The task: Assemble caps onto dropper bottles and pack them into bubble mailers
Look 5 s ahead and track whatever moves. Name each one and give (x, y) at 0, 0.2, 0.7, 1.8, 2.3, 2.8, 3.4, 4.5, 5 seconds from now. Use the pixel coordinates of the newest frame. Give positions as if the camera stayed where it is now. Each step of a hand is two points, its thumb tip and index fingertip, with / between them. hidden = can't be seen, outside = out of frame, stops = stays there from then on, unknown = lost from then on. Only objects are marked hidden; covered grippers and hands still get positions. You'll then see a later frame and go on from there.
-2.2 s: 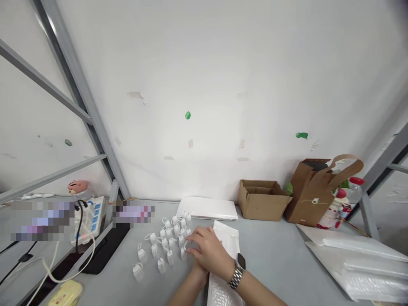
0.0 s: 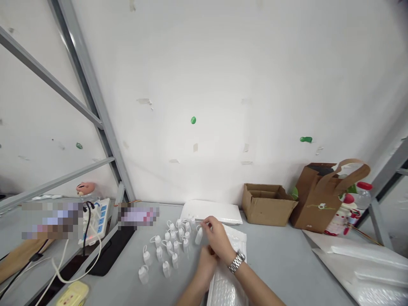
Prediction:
white bubble mailer: (228, 269) (227, 268) (233, 269) (229, 274) (252, 275) (383, 235) (344, 242) stops
white bubble mailer: (212, 211) (212, 211) (212, 211) (212, 211) (212, 211) (212, 211) (212, 211) (222, 193) (232, 269)
small capped dropper bottle: (199, 236) (228, 226) (237, 236) hidden hidden hidden hidden hidden hidden
right hand: (204, 222)/(202, 227) (231, 215)/(230, 219) (241, 223)/(241, 230) (238, 240)/(231, 237) (275, 247)/(269, 240) (369, 253)/(351, 235) (256, 231)/(252, 225) (243, 204)/(239, 199) unknown

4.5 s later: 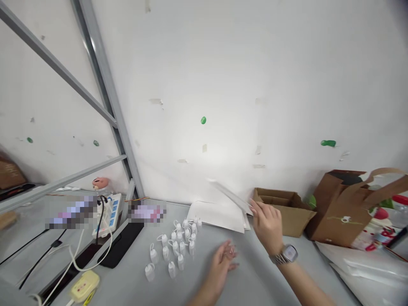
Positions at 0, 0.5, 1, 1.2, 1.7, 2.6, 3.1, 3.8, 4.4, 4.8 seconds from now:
white bubble mailer: (231, 196) (239, 278) (229, 294) (228, 295) outside (232, 303) (231, 302) (225, 302) (224, 304) outside
small capped dropper bottle: (172, 269) (172, 269) (172, 269) (173, 271) (203, 271) (207, 252) (215, 259) hidden hidden hidden
small capped dropper bottle: (181, 262) (181, 262) (181, 262) (181, 262) (181, 262) (181, 262) (181, 262) (181, 262) (183, 264) (214, 257)
left hand: (230, 248)/(234, 241) (233, 304)/outside (175, 276)/(167, 261) (175, 271)/(173, 262) (209, 274)/(202, 261) (210, 255)/(204, 241) (218, 261)/(215, 251) (186, 268)/(175, 262) (190, 261)/(185, 261) (219, 258)/(213, 246)

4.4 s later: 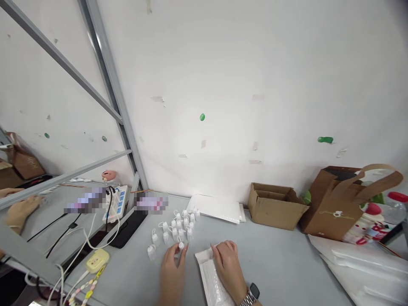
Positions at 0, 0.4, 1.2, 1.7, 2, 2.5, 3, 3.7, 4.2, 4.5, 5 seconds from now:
white bubble mailer: (215, 281) (217, 283) (223, 289) (221, 284) (219, 286) (218, 282) (217, 280) (216, 281) (217, 284) (219, 289) (219, 288)
small capped dropper bottle: (181, 247) (209, 243) hidden hidden hidden hidden hidden hidden hidden hidden hidden
small capped dropper bottle: (152, 252) (152, 252) (152, 252) (152, 252) (152, 252) (152, 252) (152, 252) (151, 250) (154, 260) (199, 250) (211, 258)
left hand: (187, 245)/(183, 245) (213, 244)/(209, 234) unknown
right hand: (214, 247)/(215, 258) (222, 249)/(219, 253) (225, 246)/(221, 249) (225, 244)/(220, 245) (222, 245)/(218, 245) (221, 246)/(217, 244) (220, 246)/(217, 243) (220, 246)/(216, 244) (219, 246)/(214, 245) (219, 252)/(213, 250) (222, 252)/(216, 247)

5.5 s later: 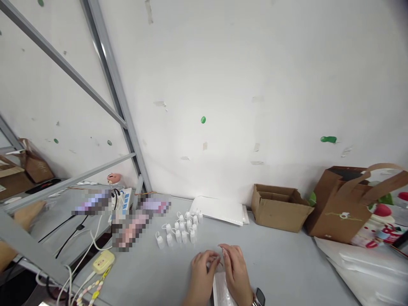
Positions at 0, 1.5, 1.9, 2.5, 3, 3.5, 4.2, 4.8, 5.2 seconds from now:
white bubble mailer: (222, 290) (224, 289) (223, 287) (224, 282) (225, 262) (225, 273) (230, 292) (244, 291) (266, 286)
left hand: (217, 257)/(220, 258) (142, 231)/(133, 221) (144, 229)/(135, 218) (156, 239)/(151, 226) (233, 297)/(225, 270) (237, 288)/(234, 268) (194, 258)/(193, 247) (145, 231)/(135, 221) (142, 229)/(132, 219)
right hand: (225, 254)/(219, 248) (227, 249)/(223, 242) (227, 249)/(222, 242) (229, 247)/(225, 239) (241, 241)/(260, 215) (233, 273)/(226, 245) (239, 276)/(228, 266) (256, 277)/(248, 270) (281, 274)/(276, 256)

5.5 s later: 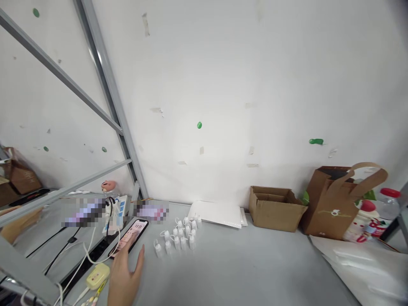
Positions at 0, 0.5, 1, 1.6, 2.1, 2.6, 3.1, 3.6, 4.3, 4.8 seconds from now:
white bubble mailer: (291, 277) (333, 256) stops
white bubble mailer: (215, 213) (215, 213) (212, 214) (232, 213) (218, 281) (226, 286) (224, 290) (224, 290) (211, 293) (204, 297)
left hand: (143, 248)/(136, 233) (152, 268)/(148, 255) (156, 277)/(156, 263) (183, 284)/(187, 265) (224, 285)/(221, 274) (167, 251)/(159, 247) (137, 249)/(130, 240) (141, 238)/(132, 228) (181, 288)/(176, 266) (196, 296)/(202, 286)

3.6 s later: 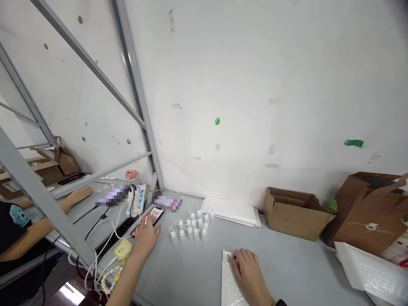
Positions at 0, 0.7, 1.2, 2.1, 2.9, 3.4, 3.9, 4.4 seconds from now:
white bubble mailer: (237, 284) (226, 283) (217, 285) (227, 277) (221, 275) (216, 277) stops
small capped dropper bottle: (204, 234) (204, 234) (205, 234) (241, 241) hidden hidden hidden hidden
left hand: (157, 224)/(150, 214) (193, 274)/(189, 254) (208, 284)/(213, 276) (222, 268)/(221, 263) (215, 255)/(219, 258) (165, 234)/(154, 229) (160, 225)/(153, 221) (159, 227)/(152, 222)
right hand: (231, 256)/(233, 264) (220, 257)/(222, 267) (206, 226)/(203, 226) (251, 233)/(249, 233) (227, 246)/(229, 253) (221, 261)/(224, 265) (220, 264)/(223, 268) (220, 262)/(220, 266)

